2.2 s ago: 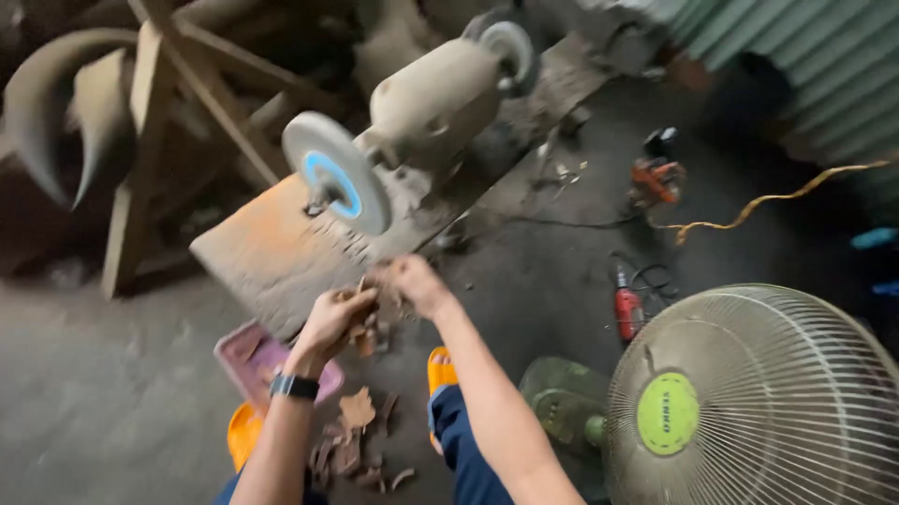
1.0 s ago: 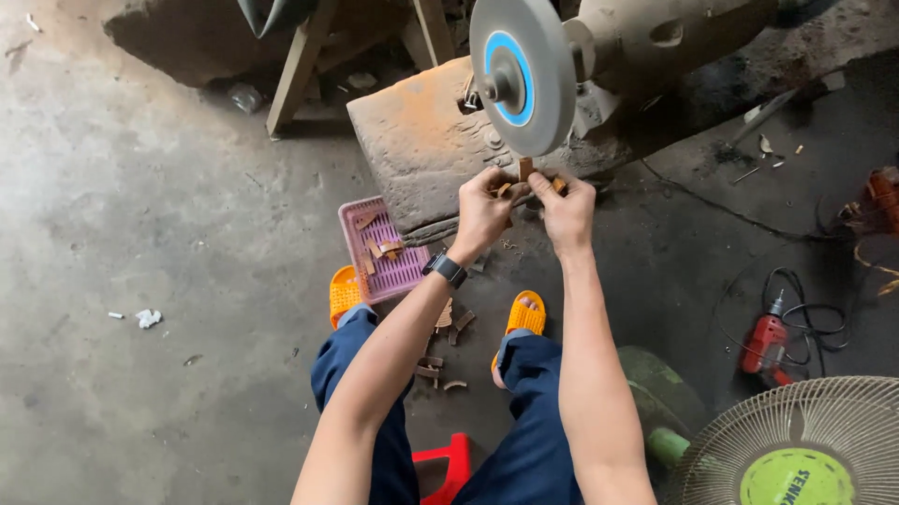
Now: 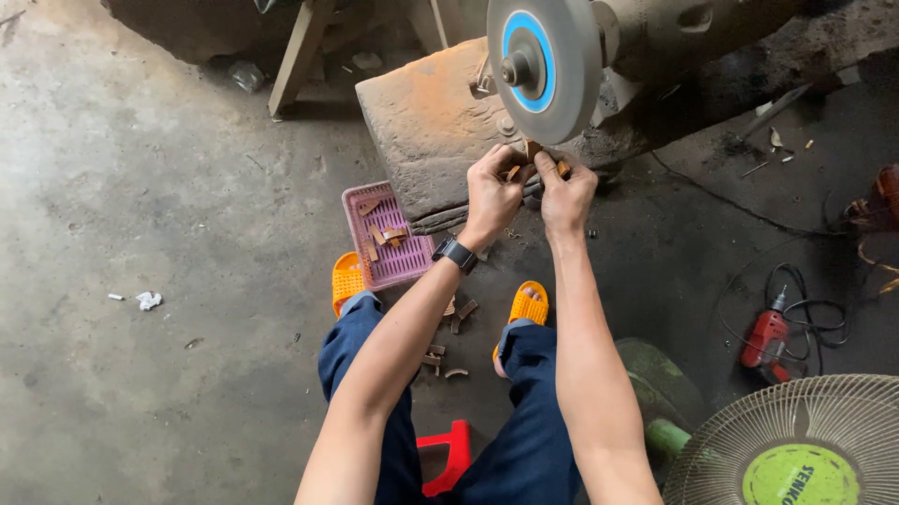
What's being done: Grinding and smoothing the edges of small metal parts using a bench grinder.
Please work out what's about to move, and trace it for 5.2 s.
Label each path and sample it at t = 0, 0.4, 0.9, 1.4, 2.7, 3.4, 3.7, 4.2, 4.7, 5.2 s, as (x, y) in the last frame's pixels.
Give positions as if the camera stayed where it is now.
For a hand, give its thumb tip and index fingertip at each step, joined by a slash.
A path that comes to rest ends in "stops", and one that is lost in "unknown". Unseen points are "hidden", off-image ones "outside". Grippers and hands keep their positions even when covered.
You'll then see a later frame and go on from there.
small curved brown metal piece: (532, 150) (534, 150) (538, 151) (542, 153) (536, 151) (540, 152) (521, 152) (528, 173) (523, 150) (550, 150)
handful of brown metal pieces: (511, 173) (513, 172) (517, 173) (522, 173) (515, 170) (518, 169) (500, 175) (489, 175) (487, 166) (510, 161)
small bunch of orange-brown metal pieces: (563, 168) (565, 168) (570, 170) (574, 169) (566, 168) (571, 168) (551, 171) (570, 176) (557, 168) (587, 168)
left hand: (535, 163)/(527, 164) (537, 161)/(528, 163) (541, 163)/(532, 165) (546, 162)/(536, 163) (539, 159)/(532, 162) (541, 160)/(535, 160) (520, 166)/(514, 166) (513, 171)/(492, 147) (507, 155)/(509, 156) (542, 149)/(539, 152)
right hand: (531, 148)/(533, 155) (532, 147)/(534, 154) (539, 148)/(540, 154) (546, 149)/(548, 152) (540, 146)/(541, 152) (544, 145)/(545, 153) (520, 148)/(527, 167) (543, 152)/(545, 172) (524, 145)/(532, 155) (563, 142)/(565, 155)

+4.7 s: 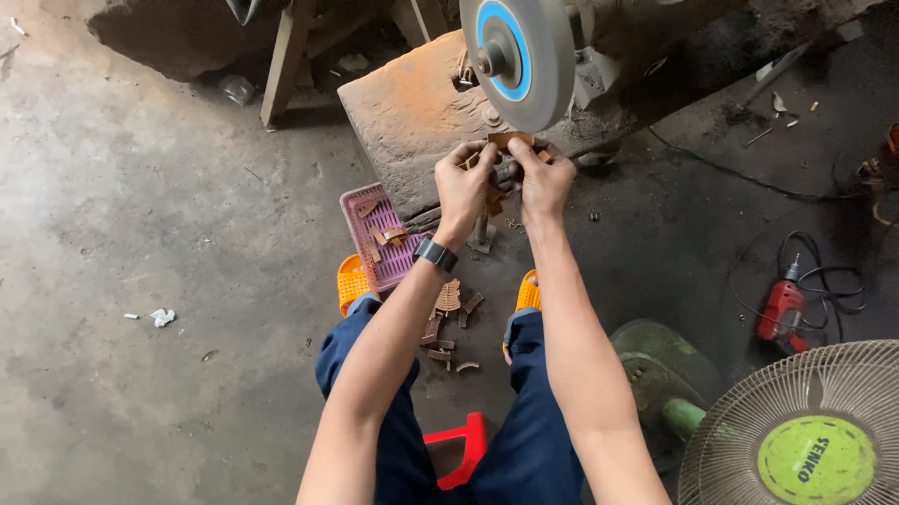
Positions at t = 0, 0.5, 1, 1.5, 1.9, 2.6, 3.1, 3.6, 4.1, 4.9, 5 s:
small curved brown metal piece: (507, 140) (533, 138) (495, 138) (520, 145) (513, 143) (515, 143) (512, 156) (521, 148) (512, 134) (517, 142) (513, 144)
handful of brown metal pieces: (472, 160) (494, 152) (465, 164) (493, 157) (483, 165) (488, 161) (477, 183) (476, 162) (479, 151) (487, 159) (481, 163)
small bunch of orange-brown metal pieces: (544, 156) (572, 153) (528, 156) (562, 147) (547, 158) (551, 155) (543, 168) (562, 169) (560, 148) (557, 151) (550, 158)
left hand: (491, 147)/(493, 148) (525, 138)/(523, 141) (479, 150)/(478, 144) (522, 142)/(517, 144) (508, 152)/(503, 151) (509, 147)/(504, 145) (505, 175)/(489, 166) (499, 150)/(495, 151) (503, 139)/(500, 141) (516, 148)/(505, 149) (510, 152)/(498, 151)
right hand: (508, 135)/(517, 144) (546, 128)/(549, 142) (499, 138)/(502, 147) (539, 146)/(535, 137) (525, 158)/(521, 138) (524, 150)/(524, 130) (516, 162)/(520, 161) (526, 156)/(536, 155) (529, 136)/(535, 136) (534, 146)/(529, 130) (527, 152)/(523, 136)

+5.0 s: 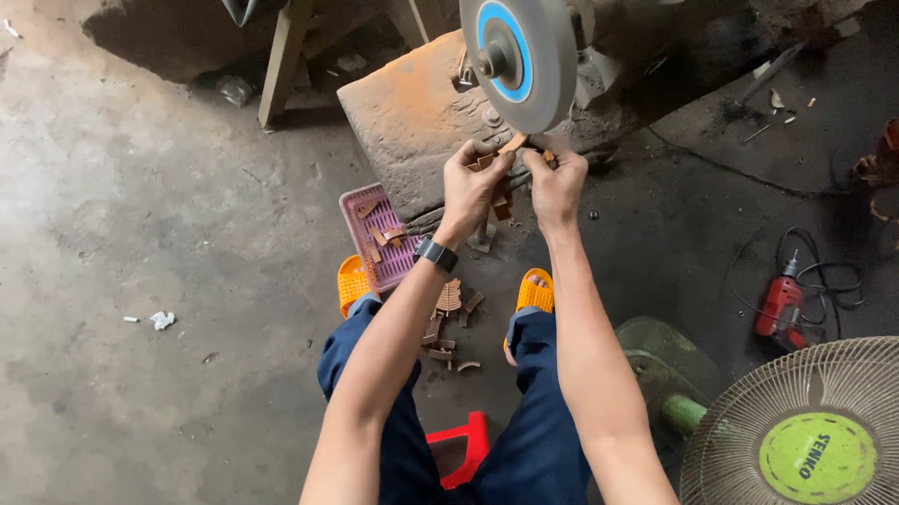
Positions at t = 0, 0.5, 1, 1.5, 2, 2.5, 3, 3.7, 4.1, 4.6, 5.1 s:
small curved brown metal piece: hidden hidden hidden hidden hidden (528, 166) (529, 151) (519, 142) stops
handful of brown metal pieces: (480, 163) (478, 156) (485, 156) (487, 196) (494, 221) (494, 181) (500, 177) (495, 168) (495, 165) (498, 167) (502, 166)
small bunch of orange-brown metal pieces: (549, 157) (542, 153) (550, 152) (544, 191) (542, 187) (568, 172) (563, 167) (552, 156) stops
left hand: (510, 152)/(498, 151) (500, 143)/(489, 144) (506, 146)/(497, 145) (521, 202)/(507, 187) (501, 168)/(512, 204) (531, 173)/(519, 175) (538, 168)/(529, 163) (520, 158)/(515, 154) (523, 154)/(516, 155) stops
right hand: (526, 152)/(522, 135) (514, 146)/(512, 127) (522, 145)/(522, 124) (535, 161)/(535, 176) (505, 190)/(514, 192) (541, 160)/(545, 186) (530, 153)/(532, 165) (519, 135)/(526, 147) stops

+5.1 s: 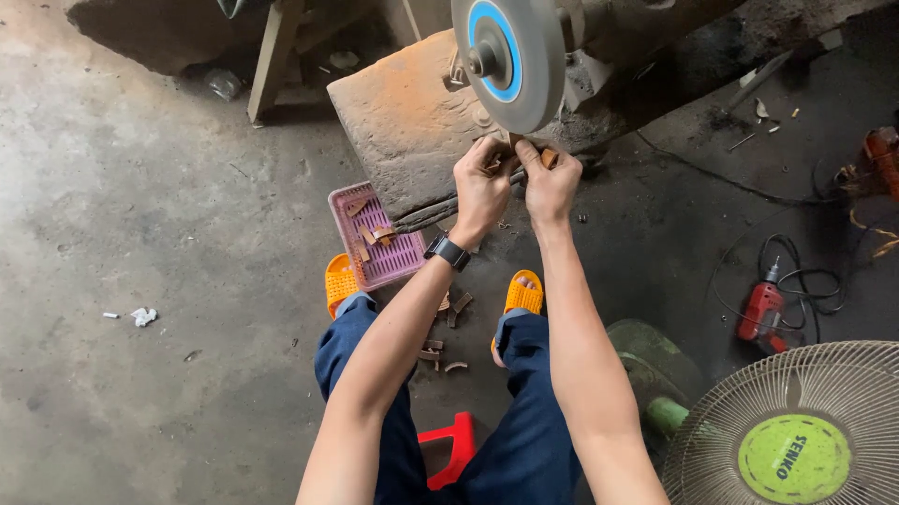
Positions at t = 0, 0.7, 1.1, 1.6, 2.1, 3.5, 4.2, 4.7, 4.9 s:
small curved brown metal piece: (514, 140) (516, 141) (507, 140) (514, 140) (494, 143) (500, 134) (508, 144) (498, 145) (504, 138)
handful of brown metal pieces: (493, 166) (495, 165) (485, 166) (492, 163) (475, 170) (471, 152) (479, 156) (468, 159) (476, 149)
small bunch of orange-brown metal pieces: (549, 157) (552, 157) (542, 156) (550, 156) (527, 163) (545, 149) (549, 152) (536, 158) (547, 148)
left hand: (517, 152)/(512, 153) (519, 152)/(514, 151) (509, 154)/(505, 152) (518, 151)/(513, 150) (492, 161)/(487, 159) (491, 132)/(493, 137) (512, 147)/(499, 144) (498, 153)/(486, 149) (506, 138)/(497, 136)
right hand: (517, 133)/(519, 144) (518, 134)/(523, 146) (507, 134)/(512, 147) (517, 133)/(522, 143) (496, 151)/(508, 175) (515, 131)/(522, 147) (518, 148)/(520, 135) (512, 153)/(508, 138) (522, 143)/(521, 129)

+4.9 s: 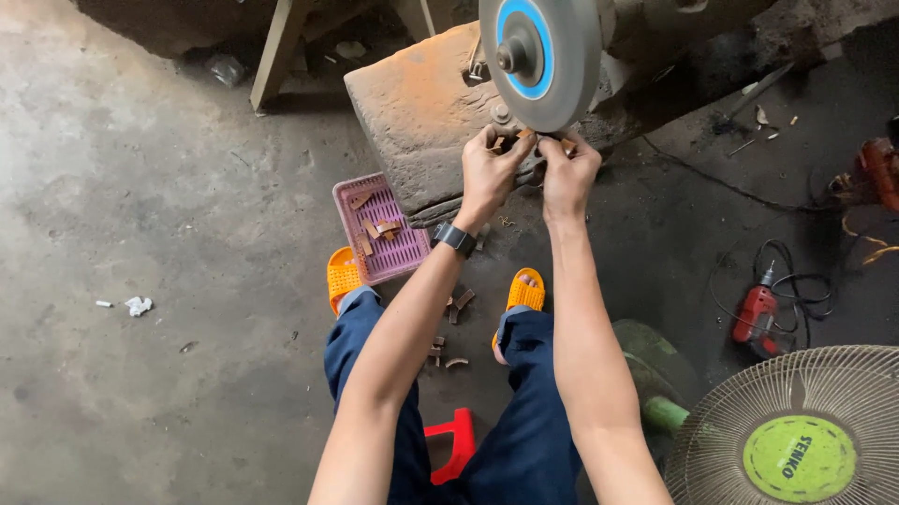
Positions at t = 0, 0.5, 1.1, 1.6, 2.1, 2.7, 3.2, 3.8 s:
small curved brown metal piece: (525, 135) (526, 147) (521, 142) (511, 144) (508, 152) (514, 131) (528, 141) (526, 138)
handful of brown metal pieces: (497, 144) (489, 165) (485, 160) (474, 165) (473, 162) (482, 149) (492, 157) (494, 150)
small bunch of orange-brown metal pieces: (567, 146) (554, 167) (551, 163) (540, 165) (552, 168) (557, 151) (571, 155) (566, 151)
left hand: (528, 135)/(518, 133) (518, 161)/(502, 158) (518, 153)/(503, 154) (504, 160)/(489, 156) (501, 154)/(499, 150) (507, 138)/(502, 143) (525, 150)/(512, 147) (526, 139)/(513, 140)
right hand: (542, 141)/(542, 126) (526, 165)/(526, 153) (528, 164)/(528, 141) (513, 149)/(513, 146) (515, 157)/(524, 152) (533, 132)/(536, 138) (543, 137)/(544, 141) (539, 139)/(537, 125)

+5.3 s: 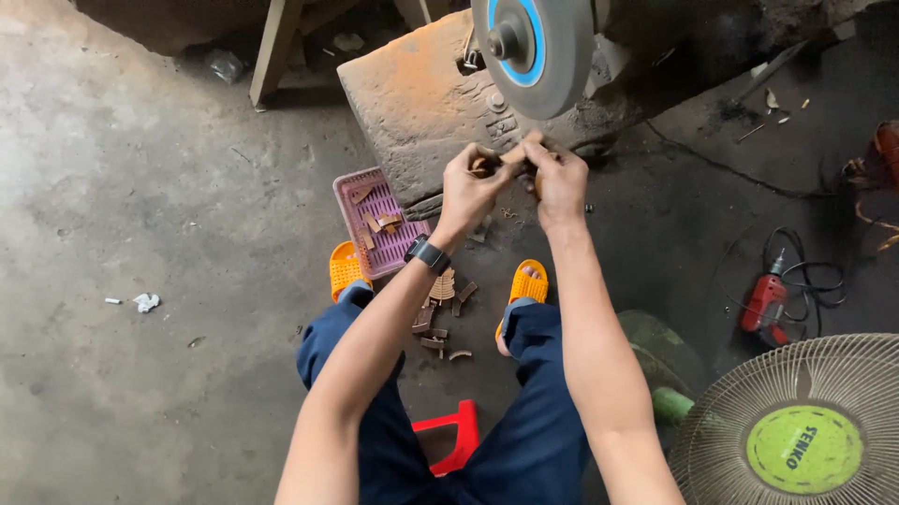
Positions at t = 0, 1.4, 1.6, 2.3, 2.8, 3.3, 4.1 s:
small curved brown metal piece: hidden (543, 132) (537, 130) stops
handful of brown metal pieces: (480, 168) (517, 158) (511, 155) stops
small bunch of orange-brown metal pieces: (552, 156) (575, 153) (566, 150) (555, 150) (555, 150) (559, 150) (562, 149)
left hand: (511, 163)/(497, 159) (549, 150)/(542, 145) (538, 144)/(530, 142) (523, 142)/(520, 142) (524, 142)/(519, 142) (529, 143)/(522, 142) (535, 139)/(527, 139)
right hand: (530, 141)/(531, 139) (548, 140)/(551, 138) (544, 129)/(543, 128) (529, 126)/(529, 129) (529, 125)/(530, 127) (532, 124)/(533, 127) (537, 125)/(539, 126)

